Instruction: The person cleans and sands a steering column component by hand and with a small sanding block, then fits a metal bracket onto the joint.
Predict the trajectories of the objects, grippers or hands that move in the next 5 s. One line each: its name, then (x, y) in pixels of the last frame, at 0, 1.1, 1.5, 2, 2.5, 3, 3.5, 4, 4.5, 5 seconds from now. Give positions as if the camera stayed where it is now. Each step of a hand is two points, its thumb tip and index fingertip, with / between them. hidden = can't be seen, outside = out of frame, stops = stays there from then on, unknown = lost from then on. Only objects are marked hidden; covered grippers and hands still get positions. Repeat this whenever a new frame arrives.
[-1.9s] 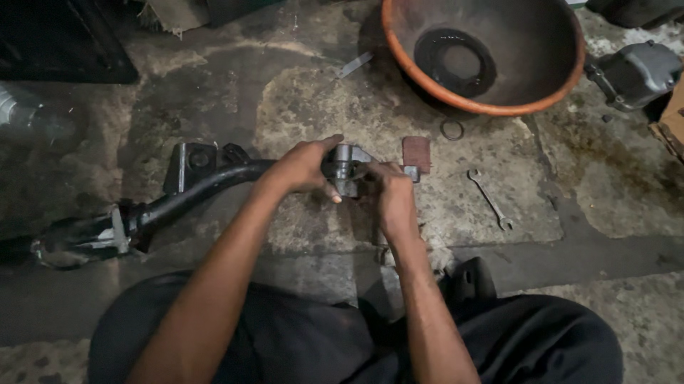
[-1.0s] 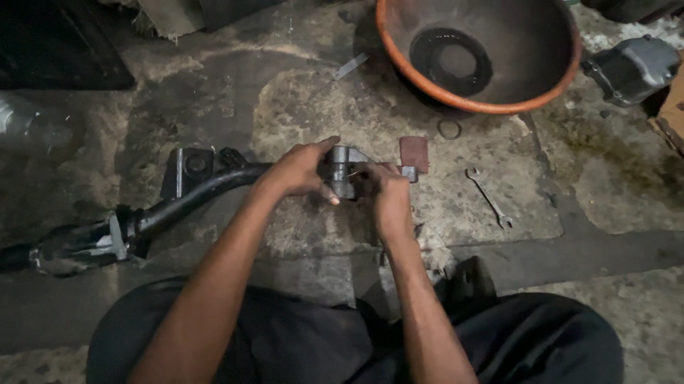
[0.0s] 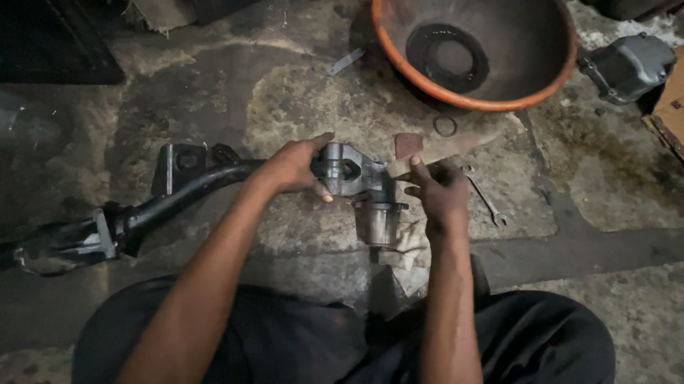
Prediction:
flat metal scraper blade: (440, 153) (405, 154) (391, 178) (378, 187) (378, 195) (387, 190) (393, 185) (404, 177) (393, 169) (382, 152)
right hand: (414, 161)/(415, 167) (400, 176)/(405, 173) (383, 191)/(379, 182) (386, 208)/(371, 190) (390, 212)/(373, 190) (378, 197)/(383, 187) (382, 196)/(380, 187) (389, 190)/(400, 181) (389, 185)/(387, 179) (382, 175)/(390, 170)

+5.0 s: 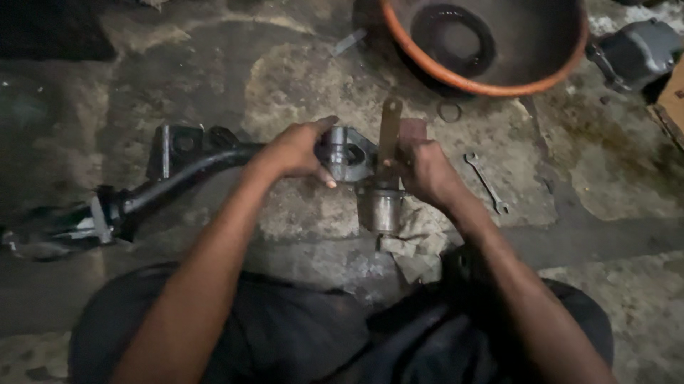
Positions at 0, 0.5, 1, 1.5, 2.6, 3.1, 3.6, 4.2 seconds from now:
flat metal scraper blade: (389, 139) (377, 144) (362, 141) (357, 142) (401, 168) (391, 171) (425, 100) (410, 139)
left hand: (328, 187)/(334, 115) (325, 190)/(332, 116) (326, 188)/(330, 116) (323, 186)/(329, 117) (324, 188)/(330, 115) (322, 190)/(328, 118) (325, 191)/(319, 150) (329, 197)/(320, 155)
right hand: (389, 162)/(397, 157) (381, 169)/(377, 162) (372, 166)/(375, 159) (370, 165)/(369, 159) (387, 187)/(400, 175) (379, 184)/(392, 176) (434, 133)/(434, 130) (397, 144)/(398, 163)

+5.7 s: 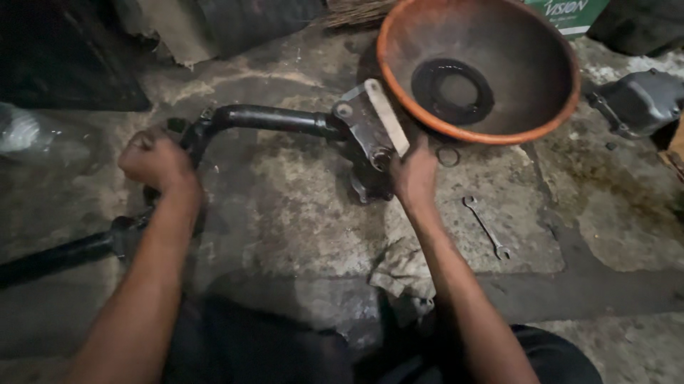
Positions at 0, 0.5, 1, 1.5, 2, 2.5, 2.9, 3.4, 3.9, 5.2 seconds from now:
black steering column fork with metal bracket: (227, 117) (218, 138) (209, 169) (213, 184) (217, 161) (225, 181) (242, 165) (255, 185) (250, 153) (419, 191)
flat metal scraper blade: (388, 119) (416, 154) (412, 181) (427, 191) (441, 173) (441, 126) (468, 164) (458, 191) (486, 203) outside
left hand: (154, 135)/(163, 145) (158, 157)/(164, 168) (201, 211)/(160, 173) (215, 217)/(194, 173) (215, 205)/(199, 177) (228, 222)/(202, 180) (252, 205)/(233, 157) (267, 211)/(235, 177) (255, 195)/(228, 146) (408, 224)/(414, 184)
right hand: (396, 150)/(413, 135) (406, 180)/(414, 172) (406, 205)/(415, 195) (411, 213)/(411, 206) (422, 190)/(420, 204) (439, 152)/(441, 154) (450, 178)/(441, 186) (447, 177)/(435, 189) (473, 183)/(443, 164) (651, 146)/(609, 181)

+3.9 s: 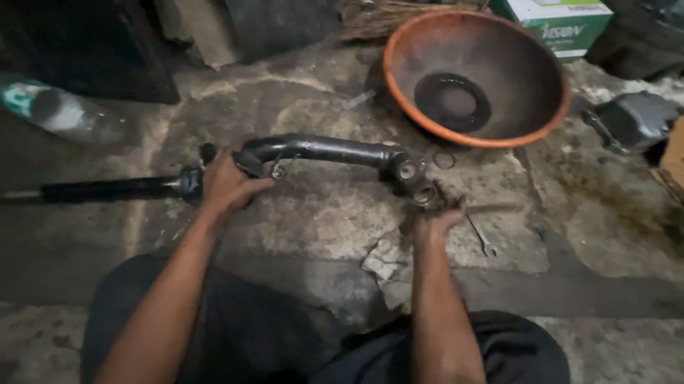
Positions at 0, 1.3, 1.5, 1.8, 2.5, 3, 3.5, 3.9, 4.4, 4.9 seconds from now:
black steering column fork with metal bracket: (273, 147) (422, 192) (428, 185) (417, 178) (415, 170) (464, 198) (378, 152) (322, 172) (340, 164) (347, 165)
flat metal scraper blade: (486, 209) outside (675, 190) (600, 221) (617, 241) (586, 244) (554, 247) (528, 250) (484, 215) (444, 184)
left hand: (274, 185)/(255, 139) (410, 220)/(419, 185) (412, 204)/(415, 161) (404, 194)/(389, 159) (399, 184)/(398, 163) (433, 214)/(449, 190) (351, 165)/(361, 136) (293, 191)/(286, 158) (337, 202)/(324, 203) (311, 138)/(306, 144)
right hand: (475, 190)/(448, 171) (635, 161)/(598, 192) (614, 174)/(579, 200) (570, 191)/(541, 201) (542, 195)/(537, 215) (654, 237)/(642, 237) (535, 204)/(517, 197) (481, 223)/(456, 228) (462, 213)/(469, 231) (430, 196)/(431, 205)

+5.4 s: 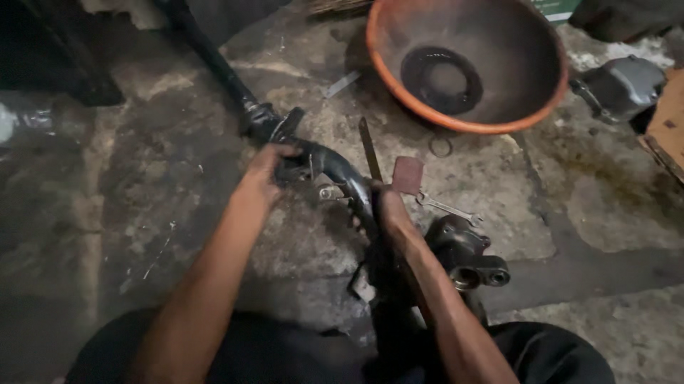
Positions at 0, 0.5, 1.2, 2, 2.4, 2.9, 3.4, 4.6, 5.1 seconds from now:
black steering column fork with metal bracket: (329, 163) (351, 117) (365, 70) (317, 87) (303, 98) (289, 103) (301, 103) (287, 109) (294, 107)
flat metal scraper blade: (371, 155) (414, 95) (424, 78) (409, 85) (402, 87) (338, 220) (336, 225) (339, 146) (338, 172)
left hand: (284, 151)/(286, 146) (282, 93)/(277, 91) (325, 42)/(330, 36) (257, 82)/(247, 66) (336, 224)/(306, 209) (346, 260)/(341, 247) (354, 270)/(348, 250) (309, 203)/(306, 191) (325, 202)/(324, 193)
right hand: (370, 180)/(351, 195) (417, 141)/(389, 152) (396, 94)/(374, 106) (327, 113)/(324, 127) (396, 119)/(404, 108) (361, 240)/(354, 230) (369, 247)/(341, 234) (355, 181)/(358, 166) (332, 196)/(335, 189)

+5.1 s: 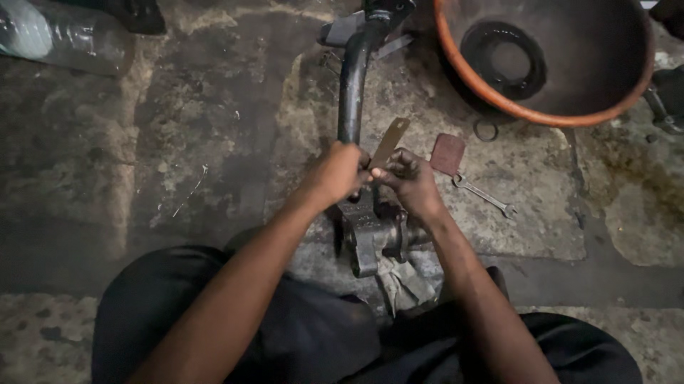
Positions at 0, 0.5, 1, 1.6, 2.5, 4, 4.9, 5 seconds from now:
flat metal scraper blade: (387, 147) (382, 139) (380, 140) (376, 156) (388, 145) (383, 154) (386, 142) (384, 145)
left hand: (371, 178)/(370, 168) (367, 164)/(363, 152) (366, 169)/(369, 154) (356, 174)/(364, 155) (370, 170)/(373, 161) (351, 160)/(353, 158) (338, 142)/(327, 136) (326, 133)/(315, 127)
right hand: (377, 172)/(381, 164) (371, 176)/(368, 166) (371, 180)/(372, 172) (377, 184)/(382, 180) (372, 183)/(380, 174) (370, 184)/(374, 173) (368, 178)/(381, 175) (366, 182)/(379, 178)

